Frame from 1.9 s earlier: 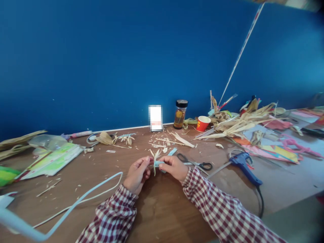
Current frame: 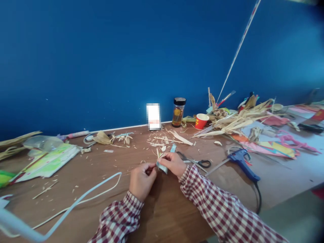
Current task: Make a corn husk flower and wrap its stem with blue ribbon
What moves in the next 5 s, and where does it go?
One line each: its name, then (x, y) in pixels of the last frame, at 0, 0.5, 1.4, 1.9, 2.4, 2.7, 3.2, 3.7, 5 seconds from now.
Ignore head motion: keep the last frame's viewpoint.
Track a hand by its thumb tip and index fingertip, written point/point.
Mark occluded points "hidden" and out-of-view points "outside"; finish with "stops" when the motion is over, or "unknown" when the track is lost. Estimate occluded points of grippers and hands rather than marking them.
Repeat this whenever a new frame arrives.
small corn husk flower: (159, 156) (159, 156) (153, 154) (158, 155) (158, 156) (158, 156) (161, 153) (162, 152) (157, 160)
left hand: (156, 169)/(158, 166) (158, 165)/(159, 169) (153, 164)/(153, 165) (156, 165)/(156, 172) (156, 167)/(157, 170) (156, 167)/(157, 170) (157, 169)/(161, 162) (154, 163)/(153, 159) (158, 166)/(159, 169)
right hand: (158, 160)/(158, 163) (158, 159)/(160, 164) (169, 148)/(168, 148) (158, 163)/(157, 163) (157, 164)/(156, 163) (157, 163)/(156, 163) (160, 159)/(159, 160) (162, 158)/(160, 159) (160, 167)/(159, 170)

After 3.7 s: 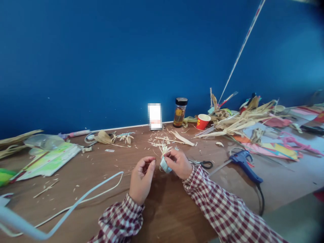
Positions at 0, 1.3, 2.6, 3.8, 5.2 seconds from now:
small corn husk flower: (164, 152) (159, 160) (157, 159) (156, 159) (154, 158)
light blue ribbon: (165, 165) (165, 173) (163, 168) (165, 163) (163, 164)
left hand: (156, 163)/(155, 159) (160, 167)/(161, 170) (159, 165)/(158, 165) stops
right hand: (164, 158)/(162, 160) (162, 168)/(161, 171) (162, 165)/(160, 167) (161, 167)/(162, 167) (159, 166)/(157, 167)

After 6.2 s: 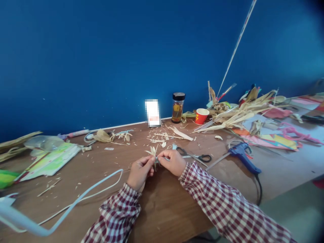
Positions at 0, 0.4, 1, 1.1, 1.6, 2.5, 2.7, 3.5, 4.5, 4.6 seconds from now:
small corn husk flower: (153, 153) (150, 154) (149, 154) (147, 154) (145, 152) (150, 154) stops
left hand: (156, 158)/(157, 157) (155, 158)/(155, 159) (153, 157)/(153, 160) (152, 157)/(151, 159) (150, 156)/(149, 158) (155, 158)/(153, 159) stops
right hand: (159, 158)/(157, 161) (158, 160)/(158, 162) (164, 159)/(163, 160) (166, 157)/(165, 157) (174, 142)/(167, 138) (158, 161)/(158, 162) (156, 162)/(158, 163) (154, 161)/(156, 167) (155, 163)/(155, 164) (155, 164)/(155, 164)

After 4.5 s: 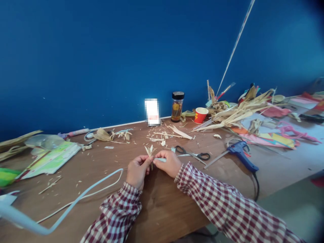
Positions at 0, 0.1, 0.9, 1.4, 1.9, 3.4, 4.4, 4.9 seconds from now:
left hand: (153, 157)/(150, 159) (154, 157)/(150, 159) (152, 154)/(153, 155) (157, 159)/(156, 156) (154, 159)/(153, 156) (155, 157)/(153, 159) (155, 159)/(152, 160) (153, 158)/(153, 158)

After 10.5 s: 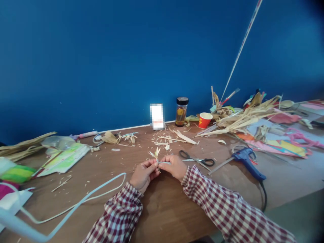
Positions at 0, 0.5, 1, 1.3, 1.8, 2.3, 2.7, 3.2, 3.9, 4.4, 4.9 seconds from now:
small corn husk flower: (156, 155) (165, 146) (165, 143) (166, 142) (166, 143) (163, 147) (159, 150) (158, 151) (156, 156) (156, 156) (160, 159)
light blue ribbon: (165, 163) (170, 155) (172, 153) (173, 152) (173, 152) (170, 153) (169, 157) (167, 159) (164, 162) (177, 151) (176, 163)
corn husk flower sprig on blue-wrapped wire stem: (129, 136) (129, 136) (125, 135) (119, 127) (144, 143) (153, 154) (153, 152) (152, 151) (151, 153) (152, 152) (154, 154)
left hand: (160, 164)/(158, 162) (146, 138)/(146, 135) (132, 126)/(134, 126) (130, 126)/(130, 126) (148, 151)/(149, 151) (152, 163)/(153, 167) (161, 159)/(161, 155) (162, 158)/(161, 158) (161, 161)/(159, 162) (162, 162)/(159, 164) (166, 166)/(163, 167)
right hand: (159, 165)/(159, 167) (165, 154)/(165, 156) (166, 152)/(166, 155) (167, 151)/(167, 154) (167, 150)/(168, 154) (165, 153)/(165, 156) (163, 157)/(163, 160) (162, 160)/(162, 163) (168, 159)/(167, 156) (196, 144)/(194, 141) (183, 151)/(180, 148)

